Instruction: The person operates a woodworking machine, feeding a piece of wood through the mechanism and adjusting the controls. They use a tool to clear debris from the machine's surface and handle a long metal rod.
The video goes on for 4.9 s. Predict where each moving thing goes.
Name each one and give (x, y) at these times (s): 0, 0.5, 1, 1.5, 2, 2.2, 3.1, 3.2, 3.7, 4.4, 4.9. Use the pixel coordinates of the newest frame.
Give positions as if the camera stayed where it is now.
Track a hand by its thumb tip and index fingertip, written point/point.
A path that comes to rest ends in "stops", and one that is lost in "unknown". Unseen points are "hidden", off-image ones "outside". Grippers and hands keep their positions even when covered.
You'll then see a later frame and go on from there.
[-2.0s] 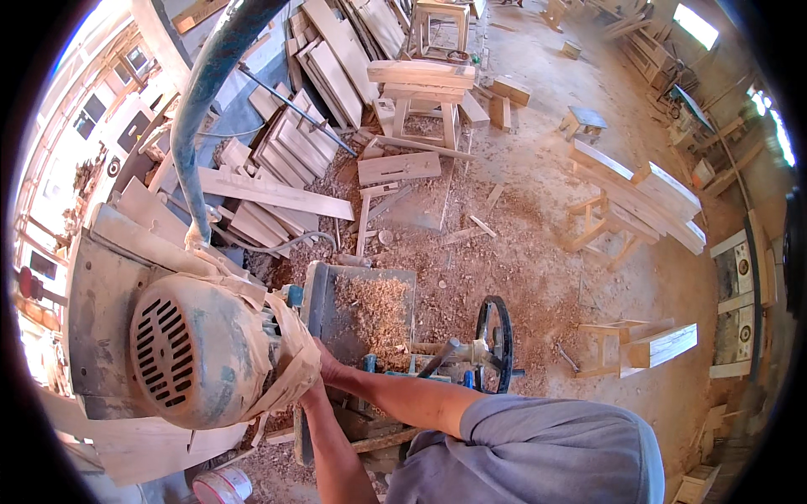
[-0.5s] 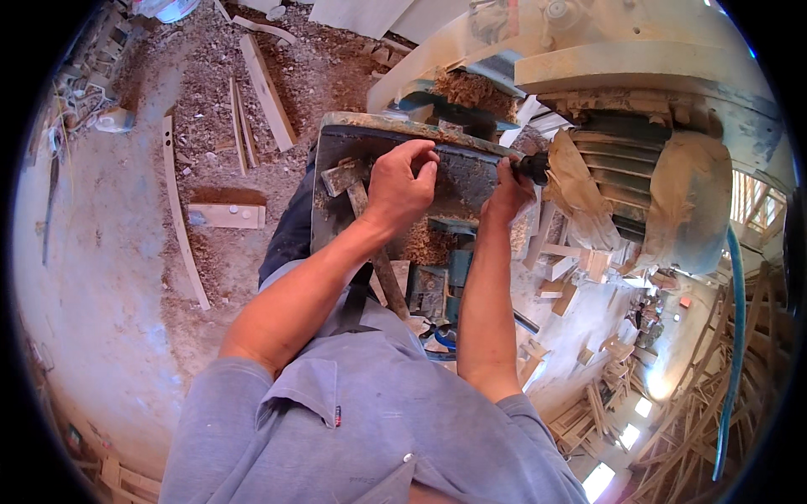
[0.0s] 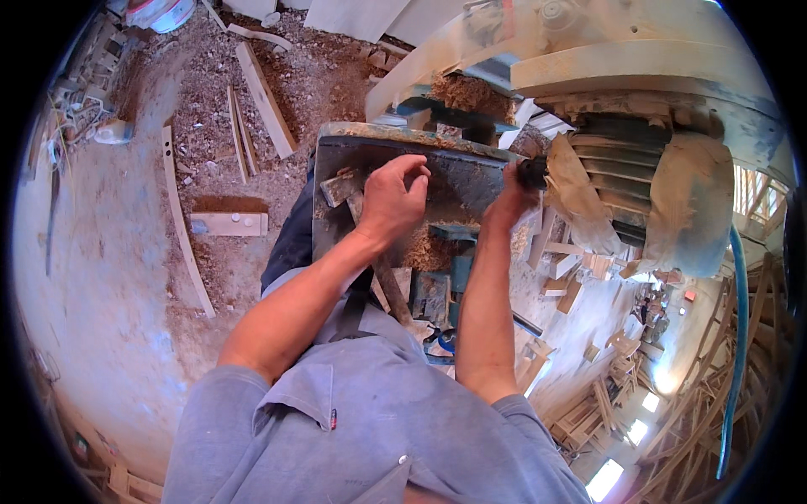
wooden-handled hammer: (361, 218) (361, 218) (361, 218) (361, 218) (361, 218) (361, 218) (361, 218) (361, 218) (354, 233) (429, 347) (452, 379)
metal T-shaped chuck key: hidden hidden hidden hidden hidden hidden hidden hidden hidden (425, 227) (469, 181)
left hand: (425, 179)/(426, 163) (532, 193)/(546, 157) (541, 186)/(541, 165) (540, 173)/(546, 158) (431, 192)/(438, 166) (393, 210)/(406, 186) (415, 196)/(414, 185) (416, 195)/(414, 184) (426, 188)/(417, 193) (428, 228)/(437, 223) (481, 175)/(477, 194)
right hand: (510, 163)/(524, 163) (513, 159)/(507, 153) (498, 172)/(501, 168) (495, 160)/(503, 155) (494, 171)/(505, 164) (496, 175)/(516, 162) (492, 218)/(496, 208) (466, 243)/(471, 232) (355, 266)/(374, 242) (406, 363)/(411, 353) (420, 374)/(424, 374)

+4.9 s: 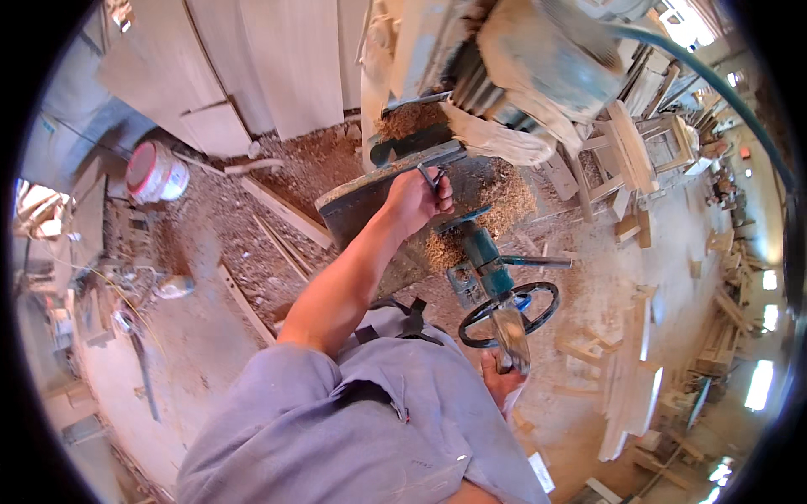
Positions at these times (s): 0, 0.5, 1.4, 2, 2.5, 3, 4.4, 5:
wooden-handled hammer: (509, 343) (513, 322) (509, 297) (491, 268) (473, 208) (490, 199) (510, 252) (502, 273)
metal T-shaped chuck key: (430, 180) (448, 156) (455, 149) (478, 169) (488, 168) (476, 168) hidden (477, 179)
black drill chuck with bit: hidden (450, 134) (450, 134) (450, 134) (450, 134) (456, 136) (487, 153) (467, 141)
left hand: (436, 171)/(442, 185) (455, 152)/(455, 164) (461, 145)/(457, 159) (476, 168)/(478, 172) (478, 161)/(487, 174) (475, 157)/(484, 167) (515, 176)/(518, 175) (477, 171)/(484, 181)
right hand: (484, 353)/(490, 353) (479, 337)/(485, 339) (481, 323)/(493, 315) (481, 295)/(495, 291) (476, 228)/(495, 214) (486, 225)/(505, 214) (506, 272)/(521, 266) (498, 294)/(517, 285)

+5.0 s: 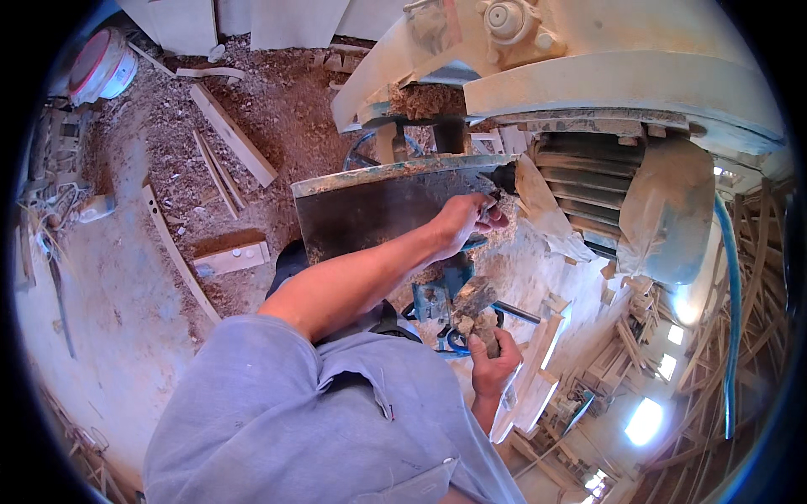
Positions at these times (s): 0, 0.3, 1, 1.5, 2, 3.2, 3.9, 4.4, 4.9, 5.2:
wooden-handled hammer: (478, 312) (473, 311) (474, 301) (482, 239) (452, 253) (468, 299) (451, 296) (450, 296) (452, 293) (457, 290)
metal T-shaped chuck key: (487, 210) (483, 205) (497, 203) (497, 209) (497, 215) hidden (493, 205) (480, 194) (485, 191) (487, 201)
left hand: (490, 201)/(495, 217) (489, 195)/(492, 208) (493, 207)/(493, 202) (495, 193)/(496, 208) (497, 189)/(499, 207) (516, 204)/(523, 203) (495, 198)/(495, 215) (490, 187)/(489, 208) (492, 186)/(492, 203) (493, 200)/(491, 201)
right hand: (473, 338)/(489, 331) (467, 338)/(485, 328) (472, 325)/(488, 316) (475, 270)/(496, 260) (458, 291)/(473, 275) (461, 327)/(475, 320) (448, 325)/(462, 316) (448, 323)/(462, 315) (450, 321)/(463, 314) (457, 312)/(472, 305)

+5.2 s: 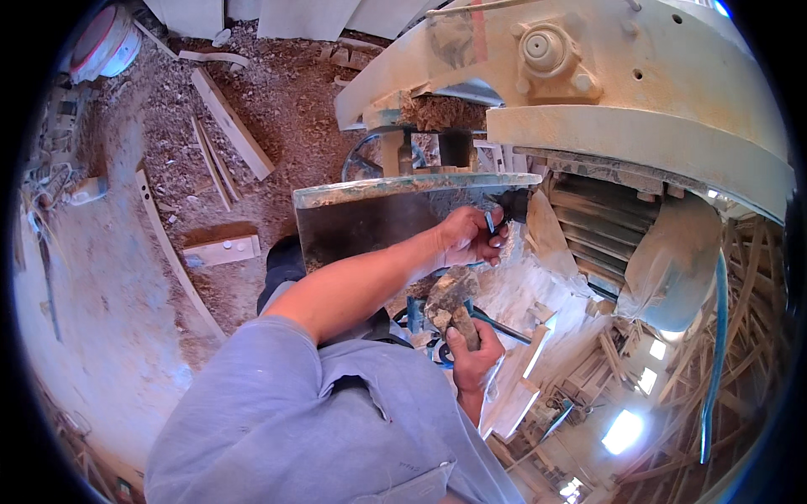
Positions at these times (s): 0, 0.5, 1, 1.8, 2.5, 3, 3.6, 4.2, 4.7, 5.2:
wooden-handled hammer: (454, 307) (429, 295) (448, 269) (486, 268) (478, 316) (472, 314) (460, 315) (456, 315) (460, 310) (496, 275)
metal T-shaped chuck key: (490, 222) (498, 231) (499, 232) hidden hidden hidden (499, 238) (494, 227) (501, 230) (502, 235)
left hand: (497, 221)/(495, 222) (497, 227)/(498, 226) (496, 226)/(501, 226) (503, 215)/(505, 227) (516, 228)/(521, 228) (521, 223)/(527, 219) (501, 231)/(499, 248) (497, 220)/(499, 232) (504, 217)/(501, 230) (507, 222)/(502, 233)
right hand: (453, 330)/(467, 322) (445, 320)/(465, 307) (459, 298)/(480, 285) (468, 299)/(488, 285) (469, 340)/(485, 333) (465, 337)/(479, 331) (457, 342)/(472, 334) (451, 343)/(467, 333) (456, 336)/(474, 326) (485, 302)/(499, 293)

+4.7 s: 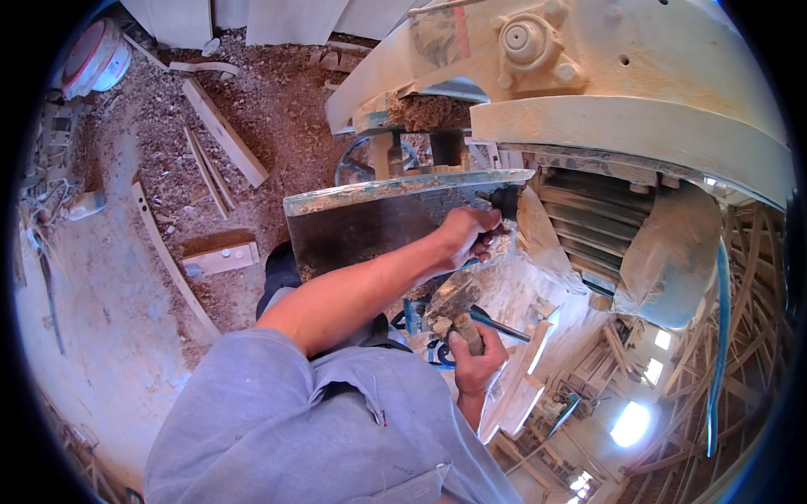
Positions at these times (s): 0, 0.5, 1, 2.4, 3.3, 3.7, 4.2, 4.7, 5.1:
wooden-handled hammer: (456, 310) (490, 274) (469, 281) (475, 324) (464, 313) (429, 302) (478, 267) (499, 279) (485, 317)
metal T-shaped chuck key: (494, 228) (496, 233) (497, 238) (505, 255) (492, 215) (493, 237) (495, 231) (497, 226) (498, 223)
left hand: (497, 215)/(494, 228) (500, 219)/(496, 231) (500, 213)/(498, 227) (503, 242)/(503, 247) (488, 214)/(492, 223) (496, 219)/(492, 234) (501, 217)/(499, 233) (505, 224)/(508, 236) (505, 228)/(511, 226)
right hand: (453, 337)/(471, 326) (480, 302)/(495, 292) (472, 306)/(490, 294) (466, 349)/(478, 341) (460, 338)/(472, 329) (446, 325)/(468, 307) (460, 298)/(481, 283) (491, 302)/(503, 293) (477, 340)/(489, 332)

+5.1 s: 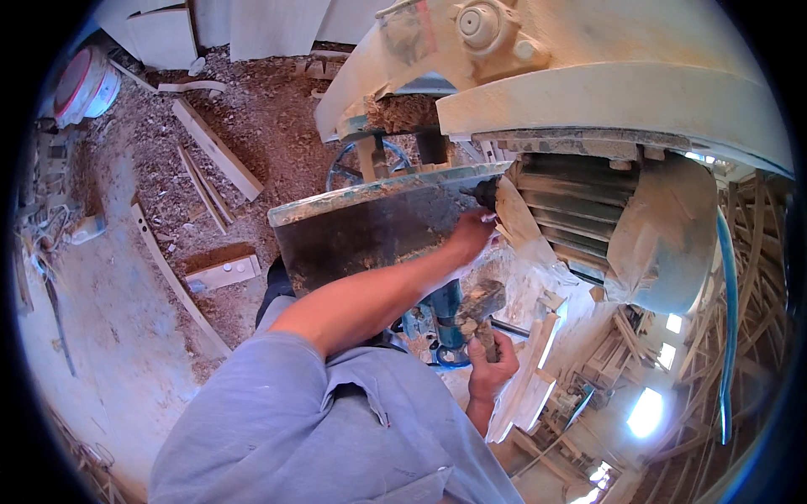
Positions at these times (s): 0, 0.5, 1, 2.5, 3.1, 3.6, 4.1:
wooden-handled hammer: (480, 315) (480, 322) (460, 314) (401, 285) (463, 267) (440, 316) (446, 312)
metal T-shaped chuck key: (489, 218) (475, 246) (474, 215) (485, 228) (487, 219) (489, 213) (478, 224)
left hand: (497, 222)/(503, 220) (474, 233)/(485, 238) (472, 207)/(476, 220) (476, 212)/(480, 226) (484, 214)/(487, 224) (493, 223)/(500, 217) (477, 215)/(481, 227)
right hand: (473, 339)/(486, 330) (470, 347)/(483, 338) (457, 341)/(470, 331) (438, 302)/(464, 276) (456, 306)/(481, 287) (437, 345)/(453, 332) (441, 340)/(458, 328)

